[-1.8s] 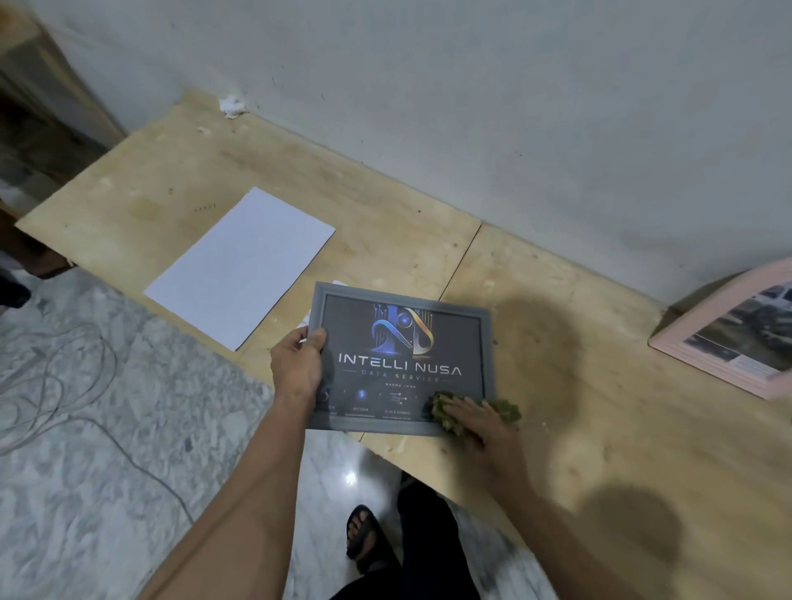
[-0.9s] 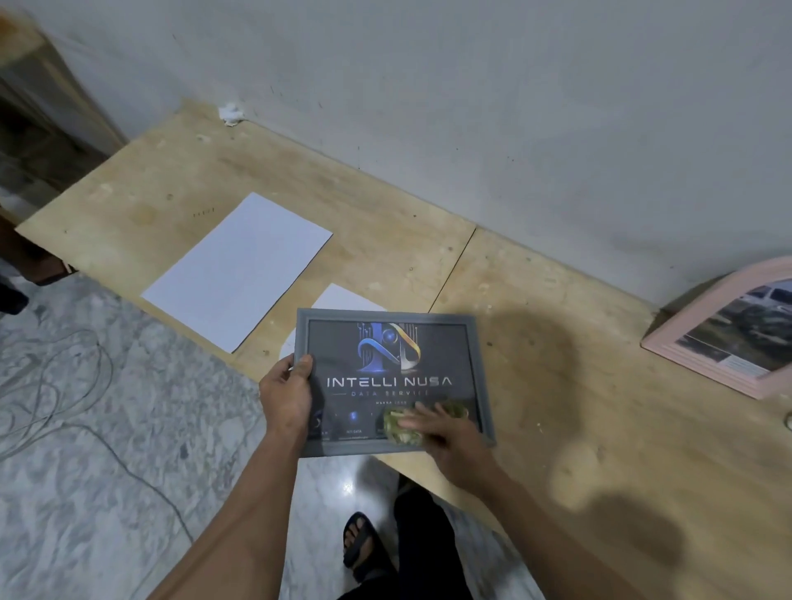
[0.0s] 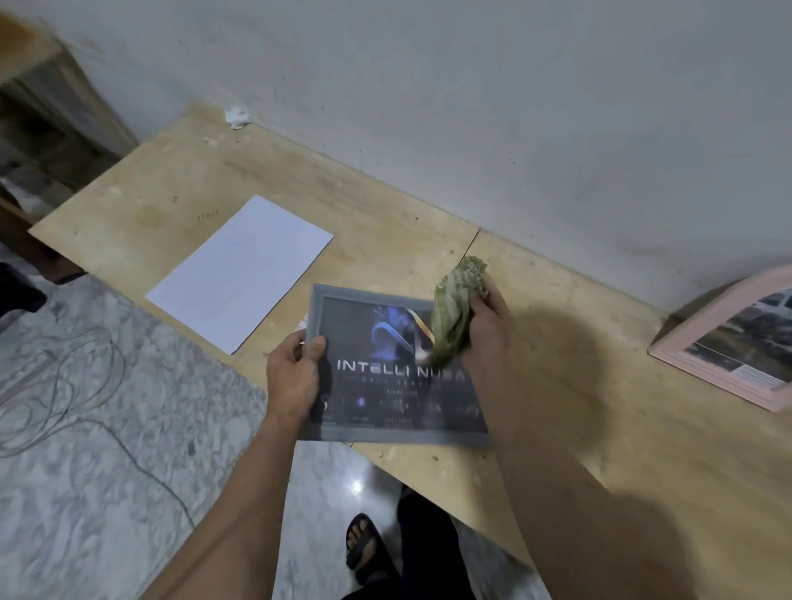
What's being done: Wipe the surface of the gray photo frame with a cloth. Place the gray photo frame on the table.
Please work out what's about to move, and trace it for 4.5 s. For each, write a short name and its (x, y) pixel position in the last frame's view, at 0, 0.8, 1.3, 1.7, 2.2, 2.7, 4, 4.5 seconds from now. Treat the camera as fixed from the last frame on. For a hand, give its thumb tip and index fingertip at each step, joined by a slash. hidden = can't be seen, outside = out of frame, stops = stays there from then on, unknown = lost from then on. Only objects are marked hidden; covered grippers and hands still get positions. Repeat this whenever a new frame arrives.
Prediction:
gray photo frame: (396, 367) (409, 384) (393, 354) (372, 307) (338, 309) (354, 284) (569, 267) (574, 250)
green cloth: (453, 309) (348, 359) (475, 309) (469, 219) (428, 212) (444, 221) stops
left hand: (316, 338)/(323, 338) (329, 353)/(335, 365) (302, 329)/(311, 337) (284, 284)/(288, 295) (259, 286)/(263, 290) (261, 269)/(263, 275) (484, 237)/(482, 238) (505, 215)/(508, 211)
right hand: (465, 294)/(473, 274) (374, 378)/(345, 343) (480, 306)/(487, 276) (474, 219)/(466, 192) (423, 227)/(424, 211) (438, 294)/(432, 291) (676, 327)/(682, 310) (668, 298)/(679, 289)

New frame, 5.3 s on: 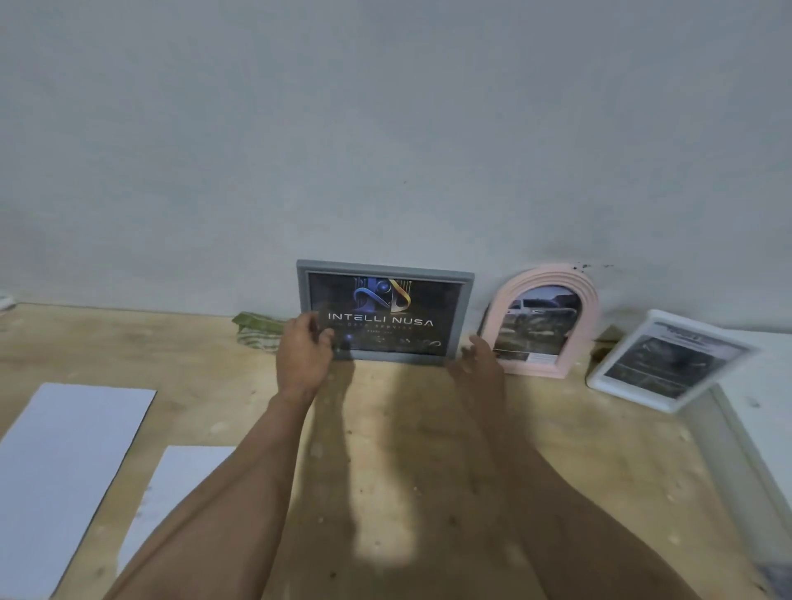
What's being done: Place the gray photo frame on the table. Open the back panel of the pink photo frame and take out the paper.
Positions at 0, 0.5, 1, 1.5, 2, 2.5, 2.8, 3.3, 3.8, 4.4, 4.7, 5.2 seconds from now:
pink arched photo frame: (540, 322) (540, 322) (530, 324) (532, 346) (459, 487) (427, 566) (427, 564) (430, 561) outside (485, 586) stops
brown arched back panel: hidden hidden hidden hidden (464, 480) (428, 569) (427, 563) (432, 564) (405, 551) (426, 551) (528, 542) (637, 557)
paper with car dashboard pictures: (538, 324) (538, 324) (531, 325) (532, 349) hidden hidden hidden hidden (456, 595) stops
left hand: (328, 331)/(321, 321) (418, 334)/(418, 325) (510, 310)/(495, 296) (500, 317)/(497, 314) (418, 461)/(427, 462) (351, 542)/(376, 555) (351, 536)/(362, 537) (368, 535)/(371, 547) (334, 532)/(337, 533) (348, 529)/(355, 524) (452, 528)/(459, 517) (563, 551)/(558, 523)
right hand: (446, 365)/(461, 340) (540, 373)/(559, 350) (579, 324)/(587, 306) (592, 349)/(590, 343) (516, 497)/(517, 477) outside/(494, 593) outside/(492, 585) outside/(496, 584) outside/(502, 585) (522, 595)/(510, 585) (620, 582)/(607, 574) outside/(719, 592)

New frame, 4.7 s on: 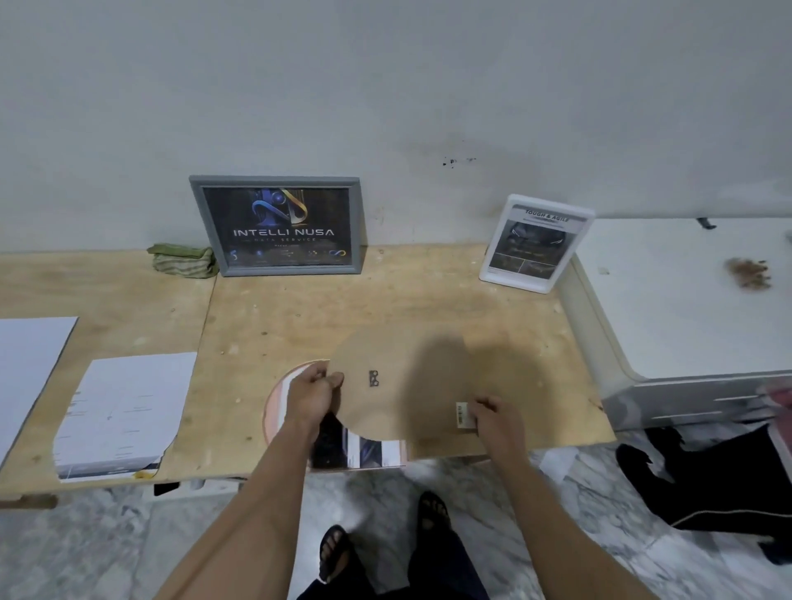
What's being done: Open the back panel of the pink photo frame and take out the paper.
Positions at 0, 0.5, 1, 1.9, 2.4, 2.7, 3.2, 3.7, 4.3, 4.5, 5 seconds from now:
brown arched back panel: (402, 382) (501, 393) stops
paper with car dashboard pictures: (346, 439) (346, 439) (346, 439) (339, 411) (338, 416) (330, 415) (237, 385) (12, 401) outside outside outside
left hand: (338, 378)/(342, 369) (441, 394)/(440, 377) (410, 384)/(410, 376) (284, 405)/(283, 398) (274, 405)/(275, 401) (266, 409)/(268, 406) (159, 422)/(162, 421) outside outside (2, 482)/outside (77, 472)/(31, 504)
right hand: (474, 401)/(468, 400) (572, 416)/(565, 411) (536, 390)/(534, 398) (371, 418)/(380, 418) (390, 408)/(388, 412) (387, 394)/(386, 394) (287, 359)/(288, 366) (44, 342)/(46, 346) (33, 344)/(47, 344) (110, 345)/(116, 346) (141, 378)/(151, 370)

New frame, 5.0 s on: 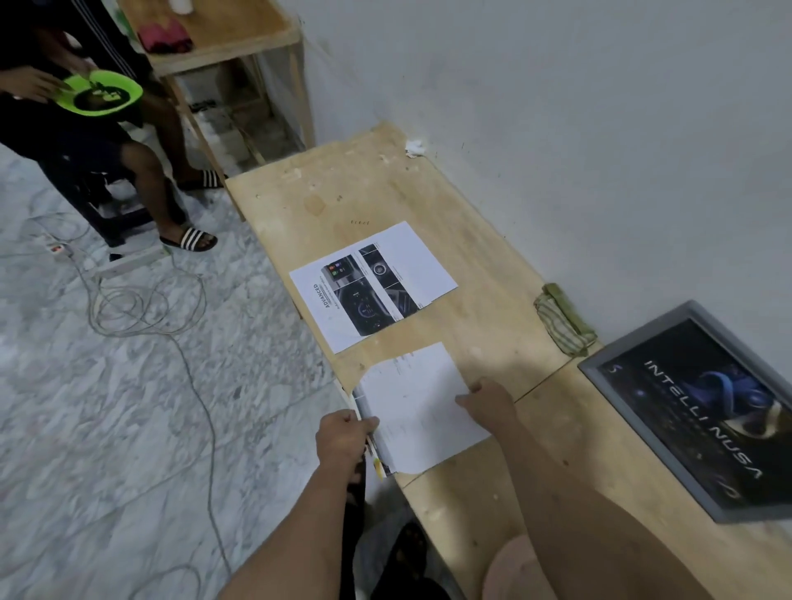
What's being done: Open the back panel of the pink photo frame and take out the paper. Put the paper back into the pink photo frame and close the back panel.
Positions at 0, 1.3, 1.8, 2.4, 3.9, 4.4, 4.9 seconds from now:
white-backed paper with Toyota truck picture: (418, 408) outside outside outside outside hidden hidden
left hand: (377, 425)/(352, 435) (527, 579)/(519, 583) (546, 576)/(536, 581) outside/(542, 584) (570, 581)/(582, 588) (511, 557)/(530, 573) (515, 568)/(530, 575)
right hand: (460, 397)/(470, 399) outside outside outside outside outside outside

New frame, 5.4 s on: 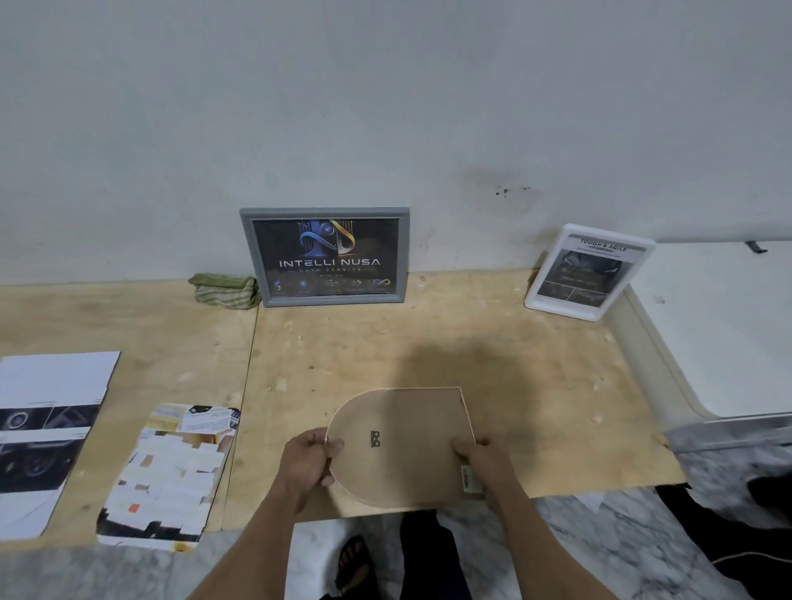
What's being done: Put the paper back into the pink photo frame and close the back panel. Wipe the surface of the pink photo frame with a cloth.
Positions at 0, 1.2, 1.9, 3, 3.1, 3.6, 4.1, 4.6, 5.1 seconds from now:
green cloth: (224, 291) (224, 291) (224, 291) (224, 291) (224, 291) (212, 285) (200, 279) (228, 298) (99, 233)
pink arched photo frame: (402, 447) (415, 435) (387, 392) (239, 471) (198, 477) (43, 431) outside outside outside
brown arched back panel: (402, 447) (415, 424) (391, 378) hidden hidden hidden hidden hidden hidden
white-backed paper with Toyota truck picture: hidden hidden hidden (265, 412) (238, 415) (136, 393) (79, 326) (66, 329) (61, 356)
left hand: (335, 451)/(338, 449) (349, 410)/(350, 396) (323, 366)/(324, 352) (173, 431)/(202, 441) (143, 437)/(176, 457) (51, 411)/(81, 429) outside/(35, 361) outside/(16, 361) outside
right hand: (450, 443)/(459, 446) (472, 371)/(460, 382) (439, 328)/(439, 331) (324, 353)/(344, 388) (300, 355)/(320, 392) (203, 339)/(228, 374) (155, 264)/(170, 274) (203, 288)/(201, 282) (65, 235)/(46, 224)

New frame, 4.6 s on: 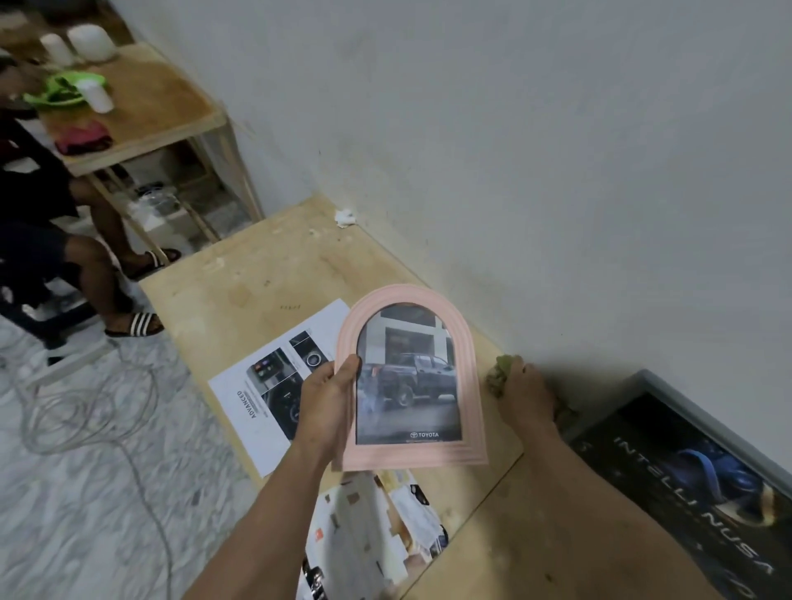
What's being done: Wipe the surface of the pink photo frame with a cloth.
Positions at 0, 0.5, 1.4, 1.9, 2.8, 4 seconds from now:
green cloth: (501, 375) (480, 300) (323, 509) outside (252, 528) outside
pink arched photo frame: (407, 377) (396, 422) outside outside outside outside
white-backed paper with Toyota truck picture: (407, 374) (396, 419) outside outside outside outside
left hand: (356, 357)/(361, 375) (337, 390)/(342, 372) (191, 562)/(230, 504) (94, 543)/(129, 542) (60, 532)/(130, 500) outside/(56, 518)
right hand: (508, 381)/(509, 370) (493, 326)/(486, 302) (300, 560)/(319, 453) outside outside/(160, 532) outside

